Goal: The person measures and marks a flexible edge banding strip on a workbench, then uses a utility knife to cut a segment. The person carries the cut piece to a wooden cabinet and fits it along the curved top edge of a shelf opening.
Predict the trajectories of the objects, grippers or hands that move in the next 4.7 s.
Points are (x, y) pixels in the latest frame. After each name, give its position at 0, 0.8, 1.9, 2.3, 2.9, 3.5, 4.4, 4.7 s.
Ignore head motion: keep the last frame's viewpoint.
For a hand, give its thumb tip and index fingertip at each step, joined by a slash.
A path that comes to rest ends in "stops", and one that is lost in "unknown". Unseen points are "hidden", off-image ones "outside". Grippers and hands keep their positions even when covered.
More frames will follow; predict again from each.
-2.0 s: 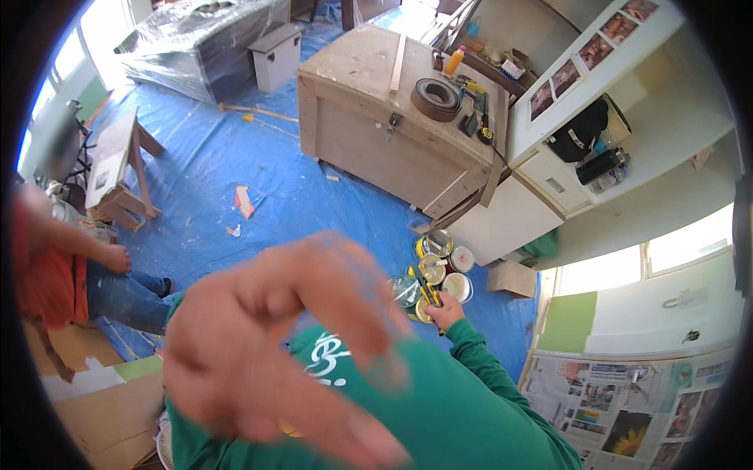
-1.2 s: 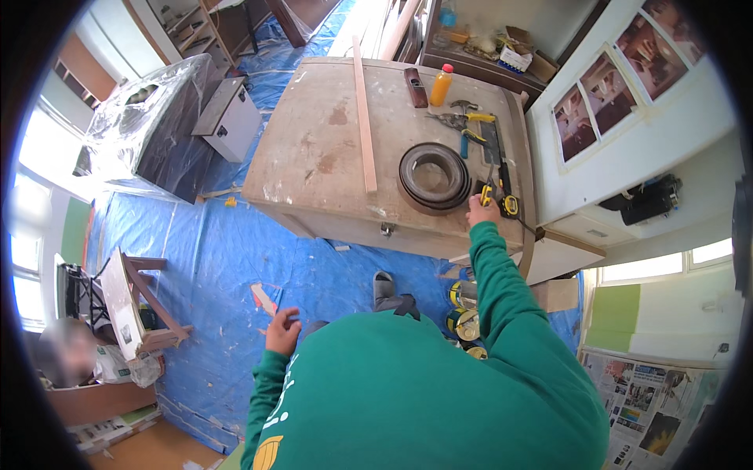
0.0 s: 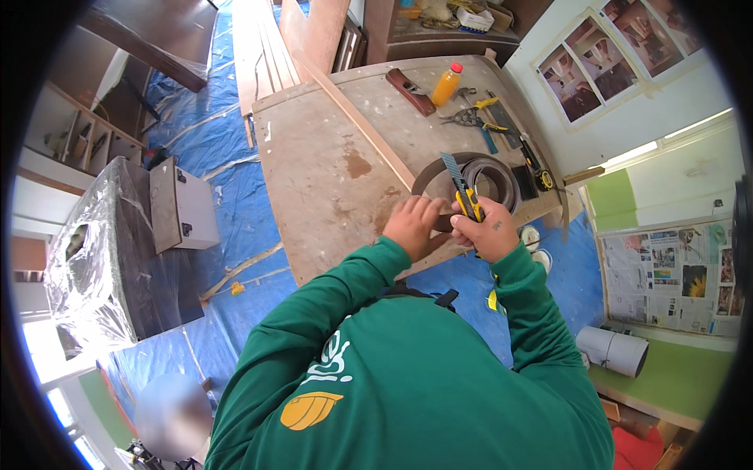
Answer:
yellow and black utility knife: (466, 197) (479, 128) (478, 144) stops
roll of brown edge banding: (471, 188) (456, 181) (464, 174) (461, 173) (462, 174) (464, 177) (460, 180) (457, 181)
long light wooden slat: (362, 123) (362, 123) (373, 146) (369, 137) (410, 245) (450, 245) (359, 192) (358, 191)
left hand: (441, 238)/(440, 201) (264, 218)/(245, 201) (291, 184)/(266, 170) (286, 174)/(267, 159) (281, 140)/(263, 119) (275, 200)/(262, 184) (278, 214)/(287, 184) (293, 208)/(315, 192)
right hand: (457, 217)/(455, 207) (481, 144)/(479, 128) (432, 232)/(439, 205) (424, 226)/(433, 208) (465, 361)/(479, 362) (504, 364)/(514, 365) (421, 290)/(422, 265) (418, 291)/(419, 266)

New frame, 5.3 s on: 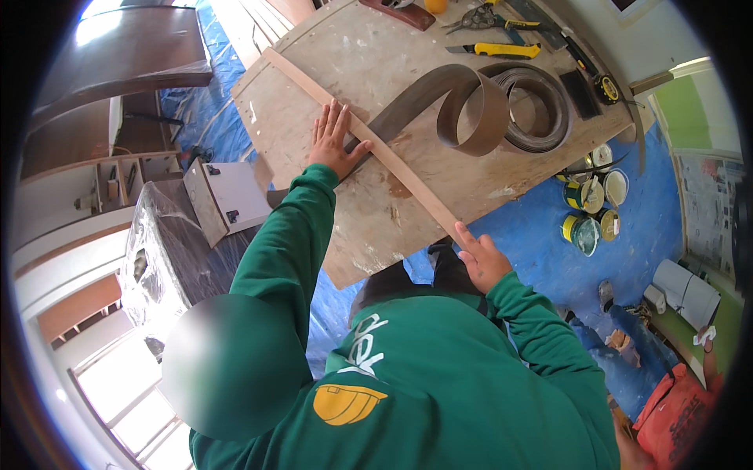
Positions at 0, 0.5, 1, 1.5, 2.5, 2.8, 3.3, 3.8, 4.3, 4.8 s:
roll of brown edge banding: (494, 109) (522, 112) (520, 114) (524, 117) (525, 116) (526, 115) (526, 116) (529, 113) (524, 113) (518, 114)
long light wooden slat: (376, 146) (384, 142) (385, 134) (387, 135) (385, 134) (385, 134) (384, 133) (381, 128) stops
left hand: (367, 142)/(344, 105) (373, 143)/(358, 112) (375, 144)/(368, 109) stops

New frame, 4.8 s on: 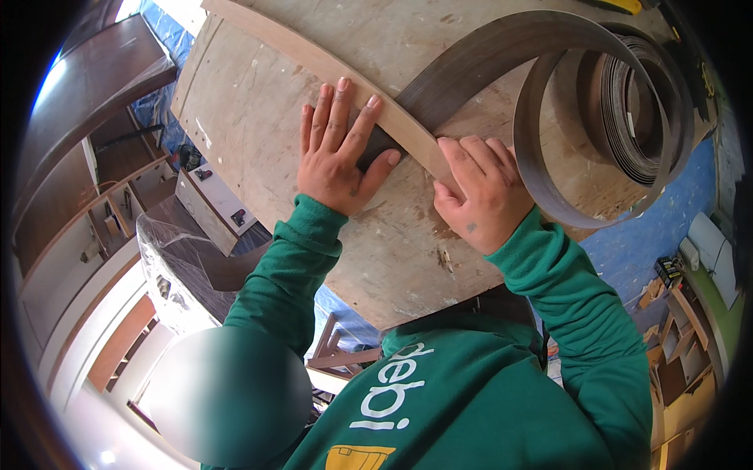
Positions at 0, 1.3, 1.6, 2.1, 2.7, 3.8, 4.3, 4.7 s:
left hand: (396, 155)/(379, 100) (394, 159)/(378, 105) (387, 148)/(347, 95) (383, 149)/(354, 97) (379, 149)/(351, 95) unknown
right hand: (449, 185)/(442, 141) (449, 189)/(434, 133) (449, 185)/(433, 127) (448, 185)/(433, 129) (446, 187)/(433, 131) (446, 187)/(433, 133) (446, 188)/(443, 141) (446, 189)/(442, 140)

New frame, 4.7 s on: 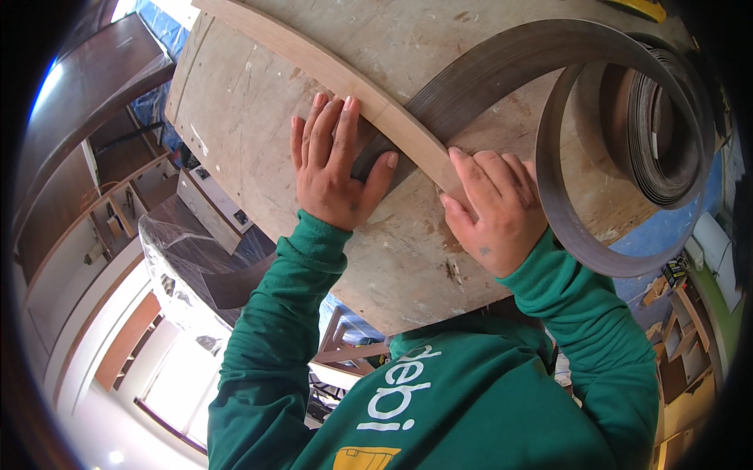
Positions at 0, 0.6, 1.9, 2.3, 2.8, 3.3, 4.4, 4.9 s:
right hand: (457, 202)/(455, 152) (457, 202)/(453, 151) (458, 200)/(455, 152) (457, 200)/(455, 152) (455, 201)/(454, 152) (457, 200)/(455, 152) (456, 201)/(453, 152) (451, 185)/(450, 143)

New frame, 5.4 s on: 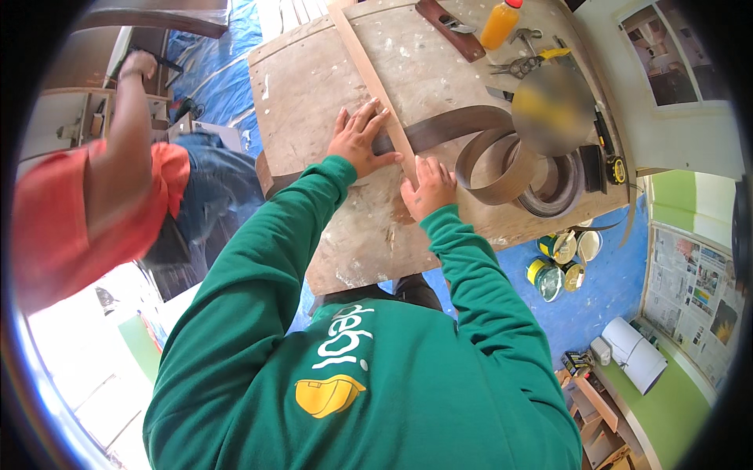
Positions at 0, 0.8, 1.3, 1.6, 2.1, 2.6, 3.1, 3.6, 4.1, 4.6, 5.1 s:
yellow and black utility knife: (535, 105) (535, 105) (535, 105) (535, 105) (529, 103) (531, 82) (542, 231) (445, 212) (448, 229) (443, 229) (462, 244)
roll of brown edge banding: (518, 168) (516, 159) (505, 154) (506, 155) (506, 155) (507, 159) (498, 151) (490, 144) (493, 149) (516, 159) (514, 158)
long light wooden slat: (394, 129) (396, 133) (396, 135) (410, 167) (408, 164) (406, 158) (406, 162) (406, 165) stops
left hand: (400, 159)/(385, 109) (405, 167)/(384, 108) (407, 175)/(379, 105) stops
right hand: (407, 182)/(417, 159) (408, 180)/(417, 160) (403, 183)/(416, 164) (440, 242)/(453, 216) (538, 105)/(540, 89) (530, 93)/(532, 75) (541, 241)/(516, 228) (440, 229)/(453, 206) (440, 243)/(450, 224) (436, 242)/(447, 220) (445, 255)/(458, 248)

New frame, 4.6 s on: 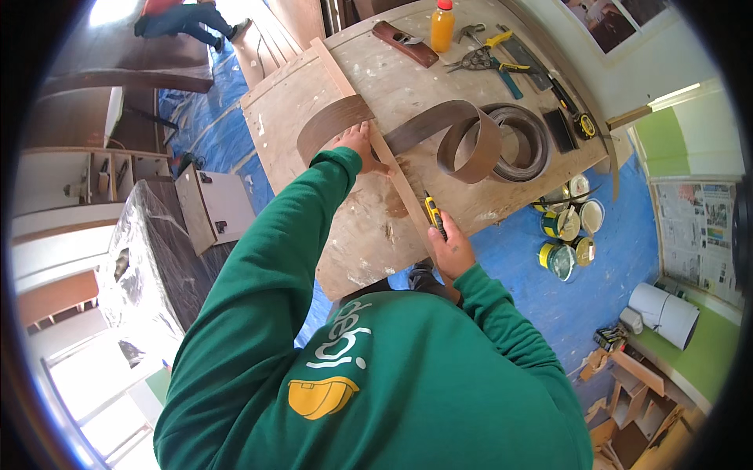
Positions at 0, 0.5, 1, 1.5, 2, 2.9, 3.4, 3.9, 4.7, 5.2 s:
yellow and black utility knife: (434, 215) (456, 227) (456, 252) (456, 251) (455, 252) (453, 254) (452, 254) (452, 255) (452, 254) (454, 248)
right hand: (431, 229)/(438, 208) (444, 242)/(455, 234) (444, 267)/(455, 258) (444, 267)/(455, 259) (445, 268)/(454, 258) (443, 269)/(452, 258) (443, 270)/(451, 258) (443, 270)/(450, 257) (444, 270)/(451, 260) (448, 268)/(456, 255)

